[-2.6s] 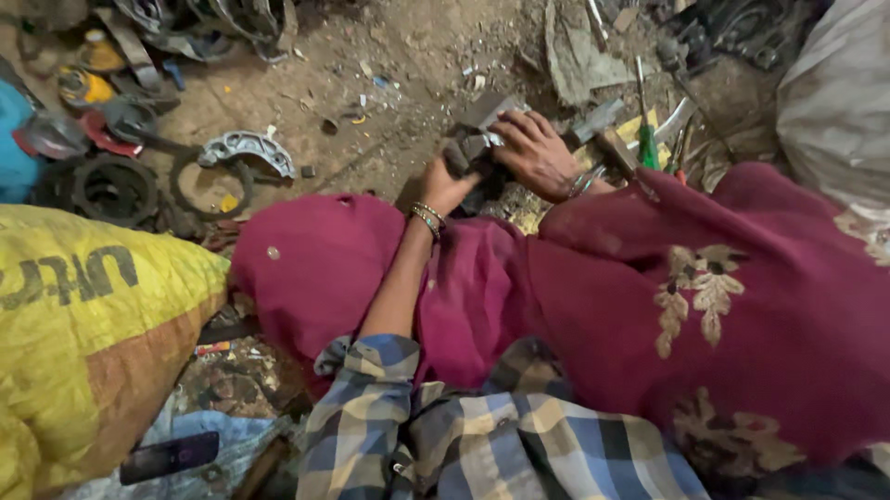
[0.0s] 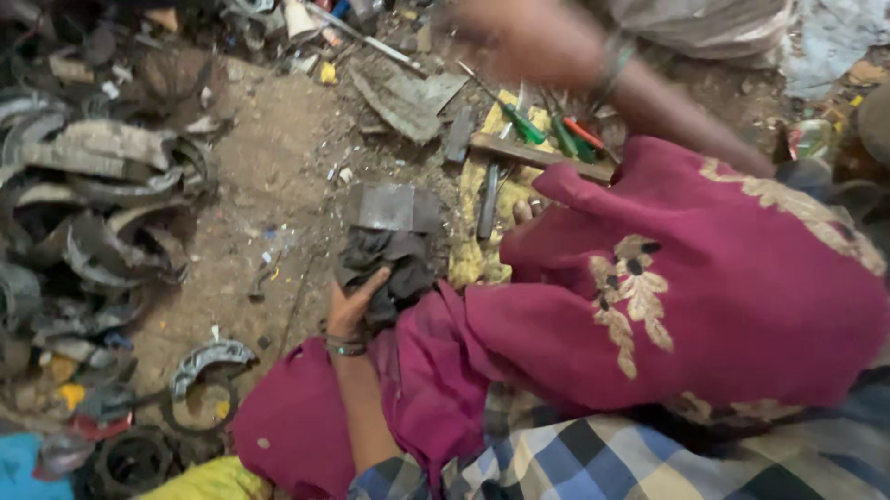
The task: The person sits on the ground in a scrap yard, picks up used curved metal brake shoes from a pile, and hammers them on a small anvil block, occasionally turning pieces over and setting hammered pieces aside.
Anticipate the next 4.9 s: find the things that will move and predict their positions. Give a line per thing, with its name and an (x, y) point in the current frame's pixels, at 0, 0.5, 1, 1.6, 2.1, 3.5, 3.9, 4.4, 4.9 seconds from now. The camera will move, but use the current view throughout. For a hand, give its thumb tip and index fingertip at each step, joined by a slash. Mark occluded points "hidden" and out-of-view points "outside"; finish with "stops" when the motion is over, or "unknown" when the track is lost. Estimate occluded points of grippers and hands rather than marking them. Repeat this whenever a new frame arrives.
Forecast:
dark rag: (387, 267) (452, 266) (482, 258) (480, 243) stops
hexagonal steel anvil block: (392, 210) (392, 210) (392, 210) (374, 198) (380, 166) (367, 162) (382, 163) stops
left hand: (387, 272)/(375, 247) (455, 287)/(453, 257) (415, 260)/(357, 241) (444, 232)/(365, 223) (412, 219)/(353, 183) (425, 214)/(381, 192) (393, 228)/(370, 213) (390, 247)/(377, 252) (403, 228)/(402, 218)
right hand: (466, 72)/(439, 30) (488, 266)/(429, 237) (493, 249)/(477, 256) (400, 225)/(366, 176) (390, 178)/(400, 116) (373, 186)/(355, 131) (447, 160)/(444, 156) (448, 230)/(421, 224) (438, 235)/(407, 221)

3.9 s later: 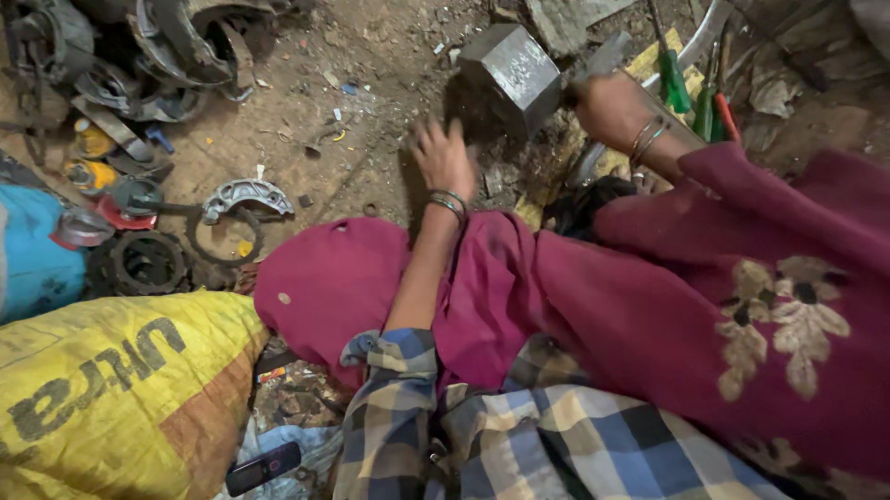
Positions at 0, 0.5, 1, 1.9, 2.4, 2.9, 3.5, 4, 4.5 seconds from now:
left hand: (472, 147)/(455, 120) (460, 165)/(443, 164) (483, 153)/(487, 141) (466, 129)/(460, 105) (332, 115)/(300, 77) unknown
right hand: (573, 101)/(570, 94) (533, 178)/(508, 158) (521, 178)/(496, 149) (546, 177)/(539, 159) (569, 205)/(548, 180) (574, 196)/(559, 176) (573, 197)/(564, 180) (576, 196)/(565, 178) (566, 198)/(555, 180)

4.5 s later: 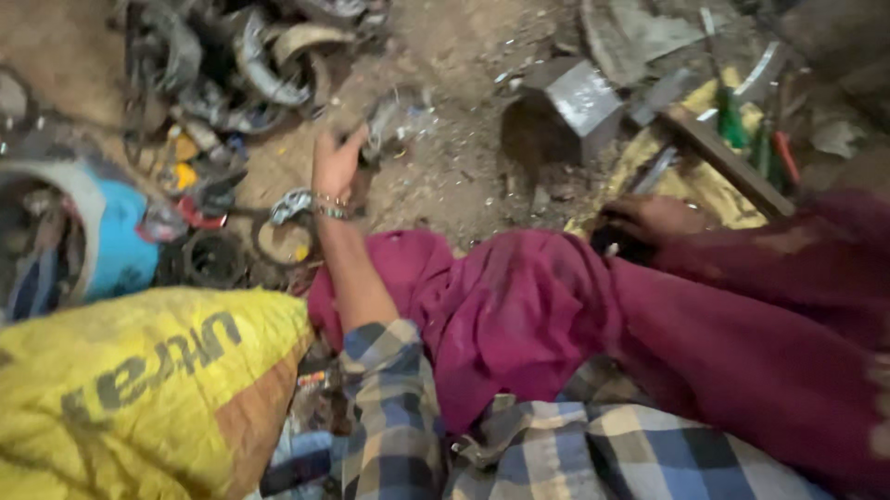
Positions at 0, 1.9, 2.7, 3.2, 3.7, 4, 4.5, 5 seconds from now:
grey brake shoe with tan lining: hidden hidden (352, 35) (399, 60) stops
bright silver brake shoe: hidden hidden hidden hidden hidden (304, 23) (281, 47) (316, 97)
silver ribbed brake shoe: hidden hidden hidden hidden (355, 39) (343, 34) (343, 70) (368, 104)
left hand: (366, 125)/(360, 113) outside (358, 98)/(331, 52) (354, 78)/(328, 58) unknown

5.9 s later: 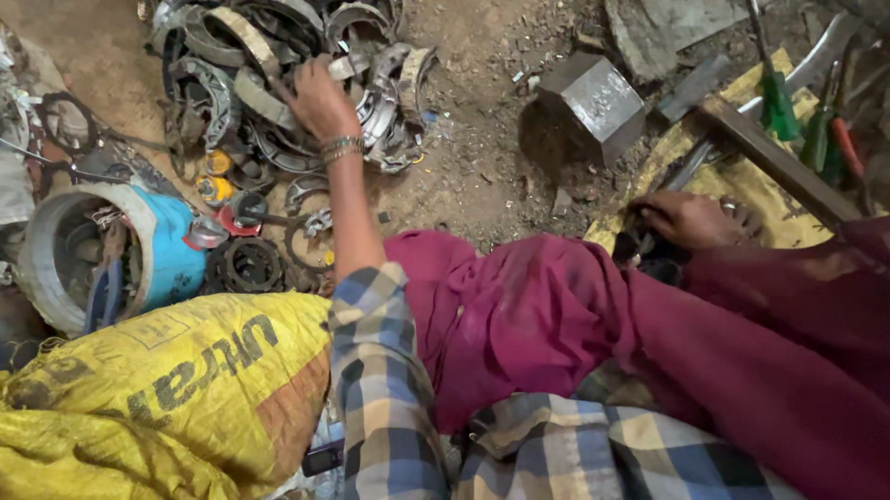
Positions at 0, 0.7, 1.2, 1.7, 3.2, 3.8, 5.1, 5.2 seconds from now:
dark rag: (645, 247) (645, 247) (645, 247) (697, 229) (637, 240) (628, 223) (624, 205) (625, 200)
worn curved brake shoe: hidden (504, 154) (666, 179) (770, 142) (660, 194) (654, 198) (683, 193) (684, 186)
grey brake shoe with tan lining: (414, 83) (460, 96) stops
left hand: (329, 69)/(324, 47) (472, 140)/(462, 121) (659, 217)/(643, 176) (663, 250)/(734, 218) (631, 248)/(635, 187) (612, 229)/(617, 179) (616, 225)/(594, 145) (615, 218)/(599, 149)
right hand: (643, 218)/(633, 204) (652, 204)/(638, 181) (690, 184)/(692, 161) (765, 153)/(777, 131) (657, 216)/(652, 197) (644, 223)/(644, 178) (672, 209)/(669, 183) (671, 204)/(671, 179)

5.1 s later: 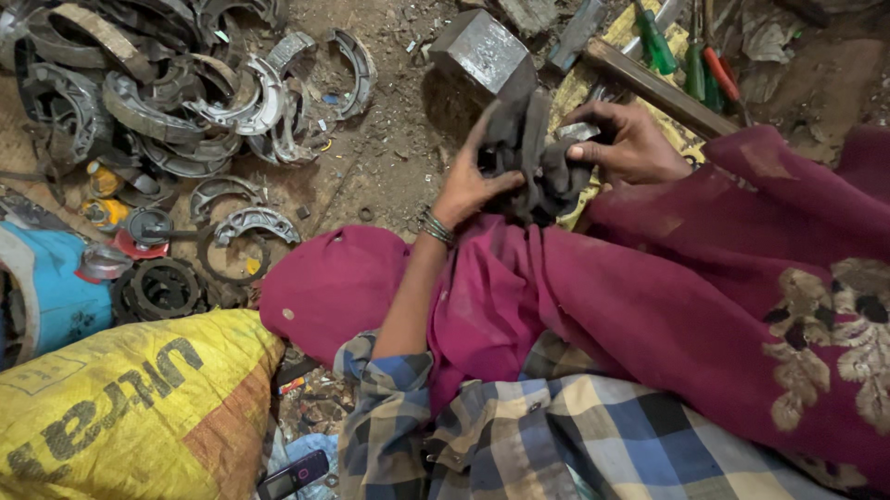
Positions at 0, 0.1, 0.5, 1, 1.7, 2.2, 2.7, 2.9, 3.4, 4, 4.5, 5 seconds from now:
dark rag: (528, 156) (529, 151) (539, 153) (498, 152) (472, 116) (468, 107) (475, 111) (476, 107) (478, 103) stops
wooden-handled hammer: (642, 82) (642, 82) (642, 82) (642, 82) (632, 70) (612, 83) (620, 19) (583, 48) outside outside outside (524, 56)
worn curved brake shoe: (578, 135) (579, 129) (573, 131) (507, 122) (480, 91) (473, 85) (479, 84) (480, 80) (482, 74) (476, 73) stops
left hand: (527, 178)/(492, 102) (524, 171)/(498, 106) (554, 193)/(520, 113) (499, 164)/(479, 131) (474, 127)/(442, 102) (474, 122)/(442, 97) (477, 119)/(446, 91) (476, 112)/(447, 93) (478, 106)/(450, 85) (472, 106)/(447, 87) (462, 105)/(442, 87) (465, 102)/(446, 86)
right hand: (571, 152)/(566, 128) (571, 147)/(567, 124) (568, 147)/(567, 125) (573, 139)/(577, 95) (635, 110)/(655, 66) (593, 103)/(590, 90) (608, 80)/(643, 18) (574, 92)/(600, 35) outside outside (602, 22)/outside (560, 64)/(571, 8)

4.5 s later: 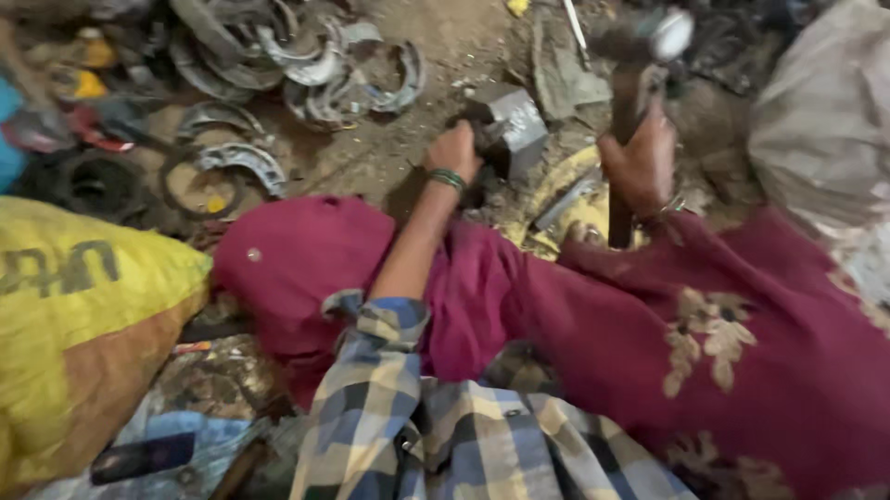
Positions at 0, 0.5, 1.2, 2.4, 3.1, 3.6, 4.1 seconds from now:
dark rag: (481, 150) (486, 153) (484, 151) (472, 160) (464, 202) (450, 189) (460, 185)
wooden-handled hammer: (633, 94) (558, 132) (561, 135) (696, 96) (640, 177) stops
worn curved brake shoe: (487, 133) (490, 135) (488, 135) (476, 148) (498, 190) hidden hidden
left hand: (472, 155)/(462, 133) (476, 153)/(466, 133) (474, 152)/(466, 133) (468, 174)/(451, 138) (462, 215)/(469, 164) (452, 196)/(445, 164) (464, 197)/(453, 167)
right hand: (607, 138)/(634, 106) (571, 154)/(593, 117) (571, 165)/(589, 134) (649, 133)/(674, 102) (522, 212)/(524, 163) (698, 119)/(718, 90) unknown

